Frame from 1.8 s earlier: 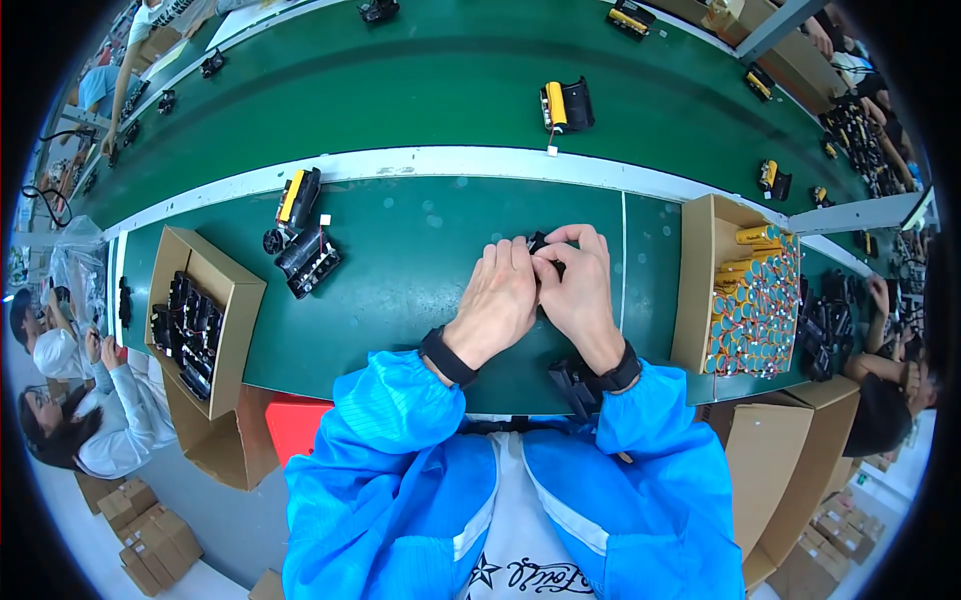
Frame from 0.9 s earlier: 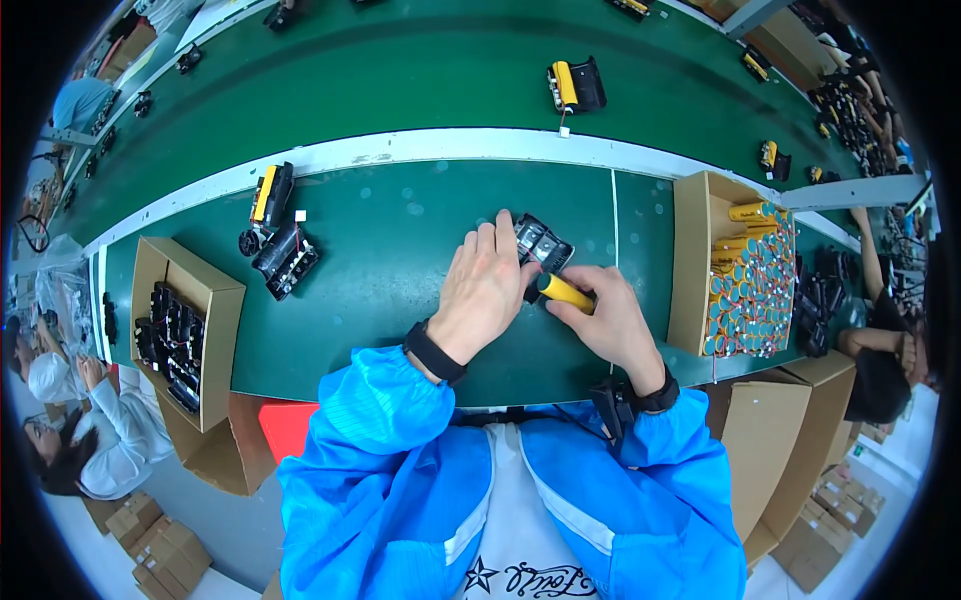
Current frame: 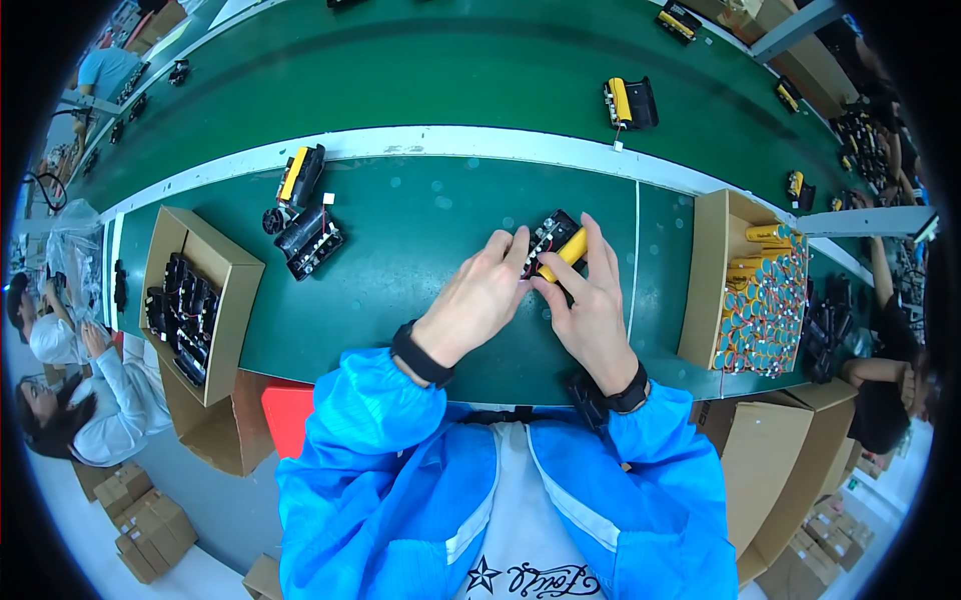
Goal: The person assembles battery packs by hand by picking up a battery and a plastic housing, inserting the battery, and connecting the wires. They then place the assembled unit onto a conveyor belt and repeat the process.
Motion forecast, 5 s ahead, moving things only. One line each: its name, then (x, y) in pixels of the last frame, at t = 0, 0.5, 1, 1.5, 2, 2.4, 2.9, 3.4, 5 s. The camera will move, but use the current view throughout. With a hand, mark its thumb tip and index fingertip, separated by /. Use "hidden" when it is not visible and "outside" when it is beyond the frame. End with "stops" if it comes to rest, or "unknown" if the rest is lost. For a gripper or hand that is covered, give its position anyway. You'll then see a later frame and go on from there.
black plastic housing: (553, 244) (543, 246) (555, 239) (609, 256) (588, 66) (599, 64) stops
yellow cylindrical battery: (565, 255) (545, 242) (559, 237) (599, 238) (571, 52) (587, 57) stops
black plastic housing: hidden hidden hidden outside outside outside (520, 51) (557, 249) (526, 237)
yellow cylindrical battery: hidden hidden hidden hidden (757, 233) (800, 346) (644, 343) (598, 329) (558, 304)
left hand: (525, 287)/(522, 231) (501, 283)/(514, 253) (528, 262)/(523, 226) (524, 249)/(509, 230) (549, 101)/(526, 100) (447, 2)/(447, 5) (486, 105)/(491, 99) (535, 253)/(527, 221) (522, 268)/(516, 223)
right hand: (542, 282)/(547, 255) (523, 274)/(537, 231) (523, 271)/(547, 216) (611, 286)/(625, 243) (768, 241)/(770, 243) (855, 371)/(844, 363) (679, 299)/(666, 290) (615, 281)/(601, 279) (532, 242)/(533, 236)

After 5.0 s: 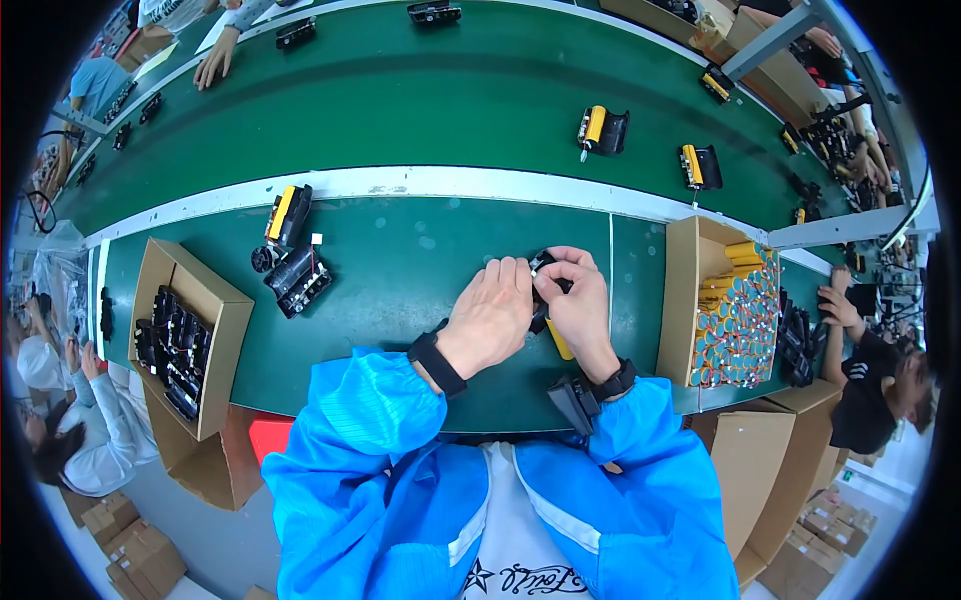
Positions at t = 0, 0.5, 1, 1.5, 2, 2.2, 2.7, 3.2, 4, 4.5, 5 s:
black plastic housing: (542, 285) (547, 280) (551, 276) (539, 271) (534, 268) (535, 270) (587, 284) (528, 141) (542, 153) stops
yellow cylindrical battery: (560, 339) (562, 322) (586, 286) (548, 281) (540, 269) (538, 267) (585, 267) (514, 126) (531, 150) stops
black plastic housing: (299, 279) (299, 279) (299, 279) (299, 279) (299, 279) (299, 279) (299, 279) (299, 279) (340, 281) (488, 294) (492, 290)
yellow cylindrical battery: hidden hidden hidden hidden hidden hidden hidden (729, 254) (654, 375) (570, 336) (539, 338)
left hand: (527, 306)/(521, 265) (532, 308)/(519, 269) (535, 303)/(517, 268) (502, 317)/(511, 281) (481, 313)/(505, 286) (493, 299)/(508, 264) (517, 278)/(503, 263) (527, 146)/(496, 142) (340, 313)/(306, 255) (456, 293)/(434, 243) (485, 306)/(461, 281)
right hand: (535, 282)/(536, 276) (566, 343)/(567, 323) (564, 307)/(572, 283) (525, 308)/(527, 285) (514, 303)/(534, 263) (507, 302)/(526, 258) (600, 316)/(611, 288) (736, 255)/(751, 249) (697, 364)/(669, 340) (570, 299)/(545, 307) (529, 292)/(514, 300)

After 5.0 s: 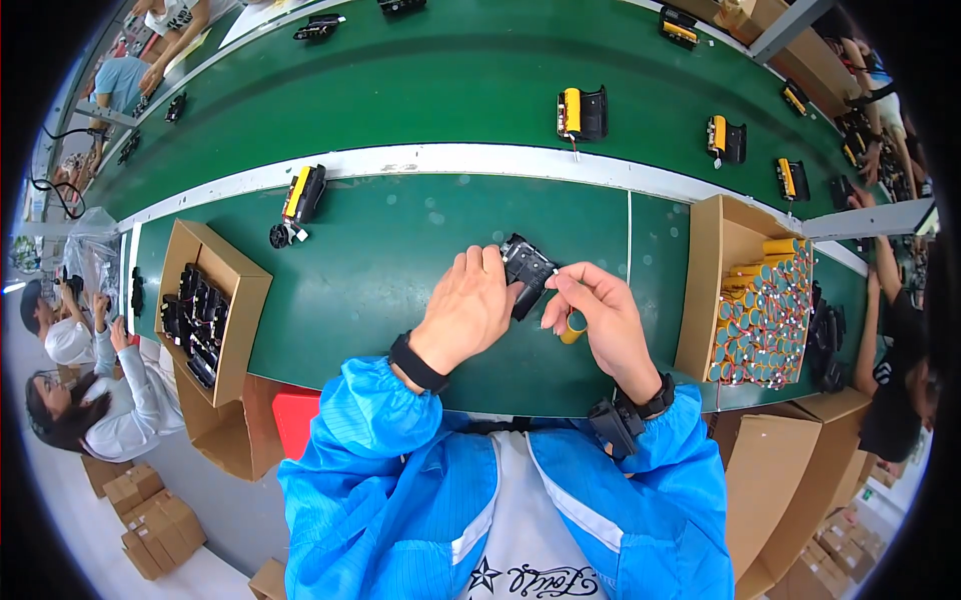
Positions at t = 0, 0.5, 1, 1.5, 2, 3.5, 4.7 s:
yellow cylindrical battery: (572, 327) (563, 331) (555, 334) (548, 337) (544, 334) (543, 329) (538, 279)
left hand: (517, 290)/(493, 262) (512, 292)/(497, 263) (508, 292)/(497, 274) (503, 295)/(498, 251) (492, 283)/(507, 257) (496, 302)/(504, 244) (504, 306)/(499, 240)
right hand: (562, 276)/(546, 284) (526, 273)/(526, 265) (525, 268)/(520, 265) (521, 271)/(519, 270) (523, 271)/(523, 271) (539, 345)/(550, 315) (516, 304)/(528, 268)

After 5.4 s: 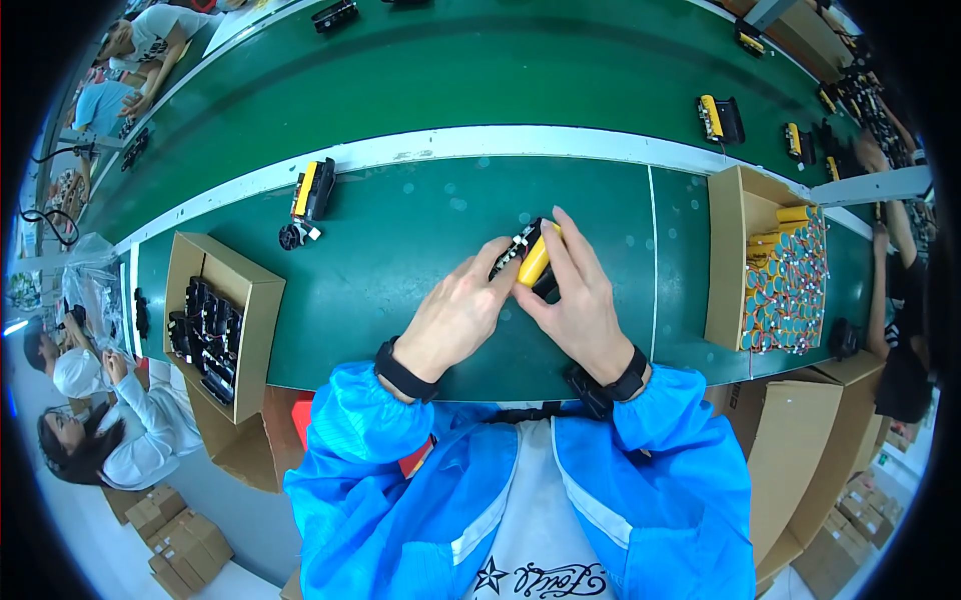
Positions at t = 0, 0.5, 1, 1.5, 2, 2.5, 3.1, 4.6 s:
black plastic housing: (529, 258) (533, 250) (528, 247) (535, 244) (537, 252) (561, 266) (569, 99) (556, 65)
yellow cylindrical battery: (538, 255) (528, 254) (527, 253) (534, 250) (542, 247) (563, 256) (556, 85) (546, 58)
yellow cylindrical battery: hidden hidden hidden hidden hidden hidden (769, 242) (634, 308)
left hand: (497, 294)/(514, 261) (492, 295)/(504, 241) (514, 267)/(508, 236) (503, 272)/(492, 252) (512, 277)/(502, 242) (485, 290)/(475, 241) (526, 113)/(509, 104) (536, 287)/(561, 237)
right hand: (523, 286)/(545, 226) (502, 280)/(540, 224) (515, 276)/(544, 221) (505, 285)/(535, 227) (497, 287)/(535, 227) (513, 305)/(547, 231) (784, 247)/(785, 229) (647, 272)/(607, 250)

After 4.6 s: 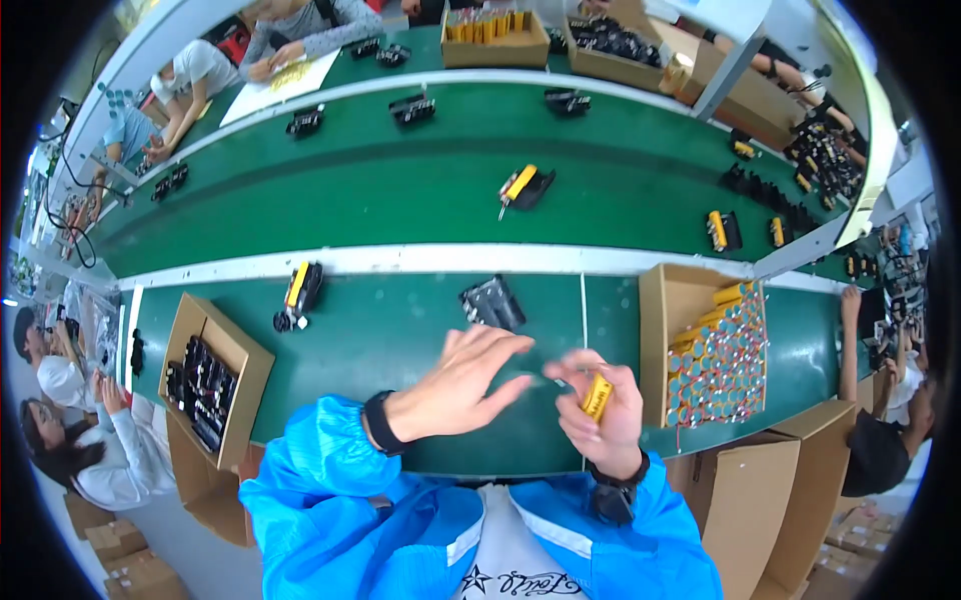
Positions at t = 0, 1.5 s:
black plastic housing: (493, 304) (496, 346)
left hand: (511, 384)/(533, 341) (493, 360)/(491, 313)
right hand: (607, 366)/(571, 350) (518, 345)/(516, 338)

